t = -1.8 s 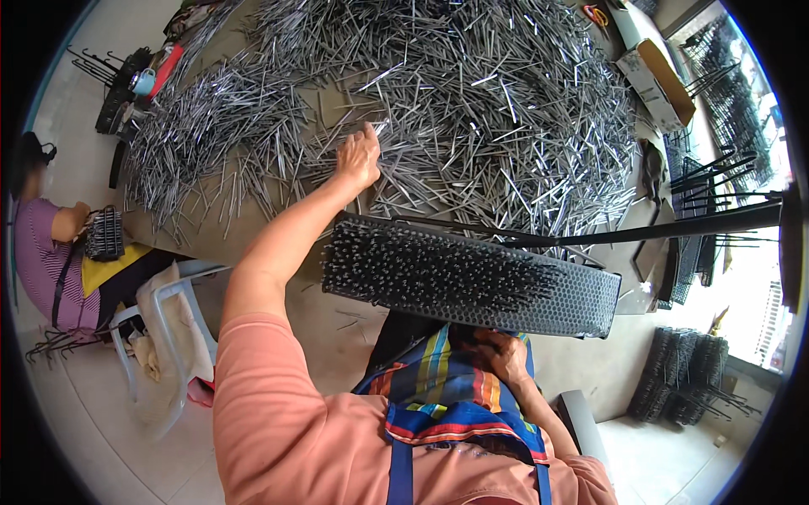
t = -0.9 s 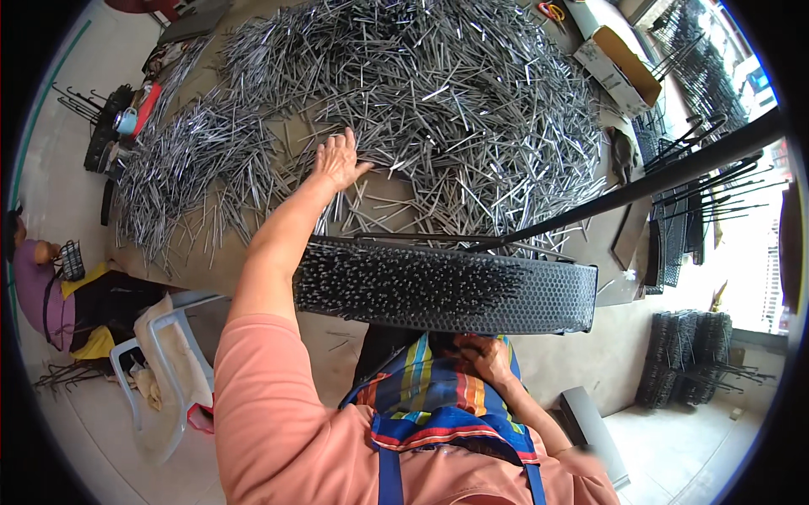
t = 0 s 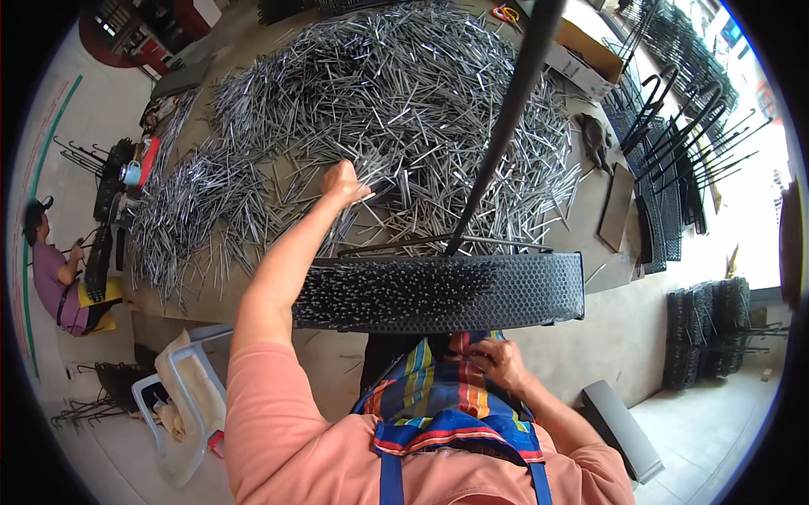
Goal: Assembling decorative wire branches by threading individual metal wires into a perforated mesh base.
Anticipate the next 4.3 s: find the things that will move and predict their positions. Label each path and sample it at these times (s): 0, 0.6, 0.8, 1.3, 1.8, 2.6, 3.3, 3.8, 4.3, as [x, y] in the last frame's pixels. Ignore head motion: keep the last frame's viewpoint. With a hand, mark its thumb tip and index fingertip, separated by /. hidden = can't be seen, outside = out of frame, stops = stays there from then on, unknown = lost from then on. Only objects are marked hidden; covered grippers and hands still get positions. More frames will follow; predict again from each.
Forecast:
bundle of silver metal wires: [369, 172] [397, 116] [431, 109] [449, 120] [469, 175] [442, 126] [456, 159] [333, 193] [444, 404]
left hand: [365, 191]/[350, 182] [420, 119]/[407, 111] [476, 118]/[458, 115] [477, 119]/[467, 117] [469, 199]/[476, 188] [472, 124]/[463, 118] [446, 185]/[445, 163] [363, 207]/[359, 173] [457, 419]/[463, 393]
right hand: [474, 356]/[472, 350] [480, 135]/[457, 151] [470, 117]/[452, 134] [487, 124]/[466, 130] [483, 130]/[463, 135] [481, 121]/[455, 122] [463, 121]/[452, 118] [529, 193]/[538, 174] [448, 407]/[430, 383]

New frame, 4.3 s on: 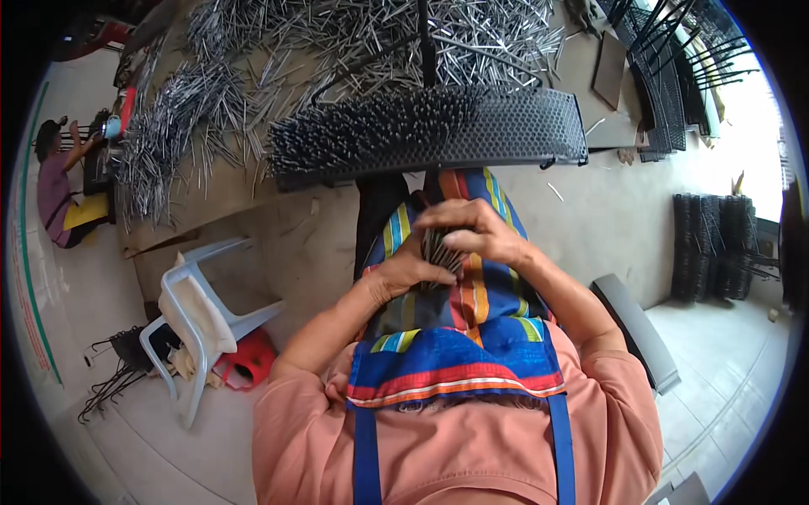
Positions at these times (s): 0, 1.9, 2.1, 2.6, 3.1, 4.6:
bundle of silver metal wires: [440, 249] [387, 218] stops
left hand: [458, 272]/[462, 240] [406, 229]/[403, 216] [404, 228]/[402, 212] [406, 224]/[404, 214] [410, 225]/[409, 212] [408, 221]/[406, 205]
right hand: [443, 245]/[420, 220] [383, 153]/[383, 145] [400, 172]/[401, 166] [414, 141]/[413, 138] [412, 146]/[411, 142] [418, 180]/[418, 180]

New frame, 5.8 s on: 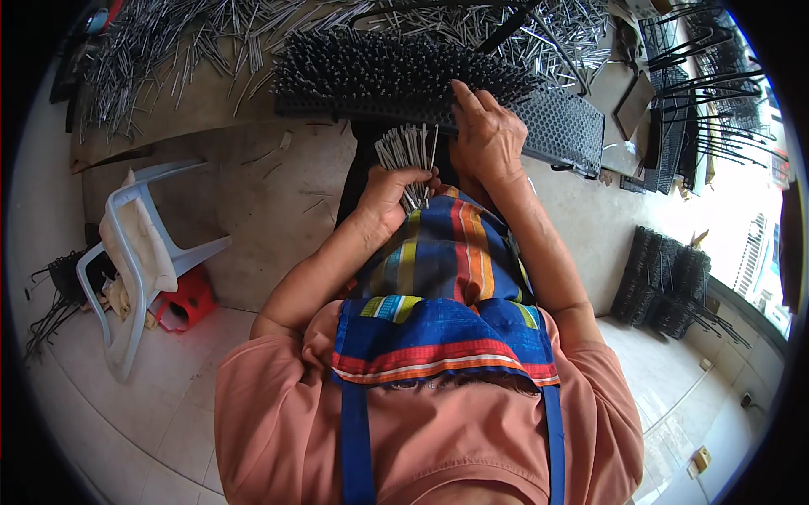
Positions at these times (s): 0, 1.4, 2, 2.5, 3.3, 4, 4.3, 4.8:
bundle of silver metal wires: [408, 159] [420, 165] [421, 164] [432, 173] [426, 177] [424, 170] [428, 169] [388, 171]
left hand: [428, 177]/[430, 161] [439, 181]/[440, 177] [440, 182]/[443, 169] [452, 194]/[454, 175] [441, 198]/[445, 188] [440, 192]/[446, 176] [444, 191]/[450, 173] [410, 183]/[411, 173]
right hand: [462, 108]/[458, 85] [480, 113]/[481, 104] [470, 118]/[472, 112] [462, 157]/[461, 159] [514, 112]/[514, 108] [488, 107]/[489, 99] [461, 153]/[460, 151] [447, 122]/[446, 124]

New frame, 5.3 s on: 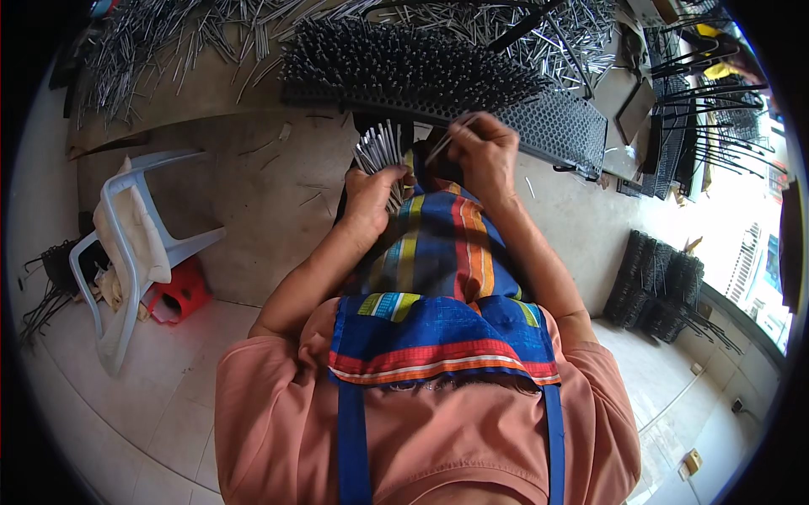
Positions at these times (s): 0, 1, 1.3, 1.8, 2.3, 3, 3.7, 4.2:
bundle of silver metal wires: [383, 159] [392, 166] [389, 159] [395, 160] [411, 151] [407, 158] [420, 179] [421, 162]
left hand: [404, 168]/[405, 160] [413, 179]/[415, 171] [413, 173]/[415, 160] [419, 172]/[417, 155] [433, 166]/[433, 155] [427, 171]/[429, 153] [438, 194]/[444, 181] [440, 178]/[445, 168]
right hand: [446, 131]/[449, 135] [443, 101]/[446, 93] [439, 94]/[441, 86] [460, 107]/[461, 108] [463, 94]/[465, 88] [453, 108]/[453, 102] [491, 108]/[493, 102] [485, 107]/[487, 101]

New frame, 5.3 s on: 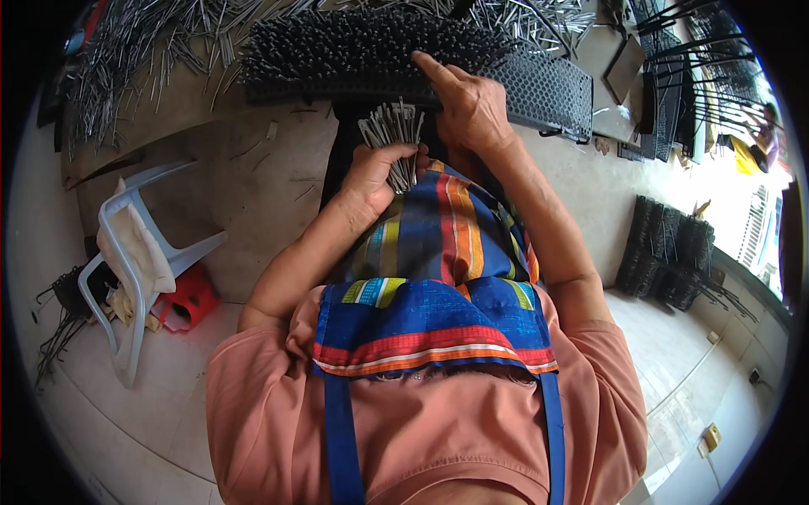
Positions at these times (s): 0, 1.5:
right hand: [442, 88]/[420, 57] [464, 85]/[464, 77]

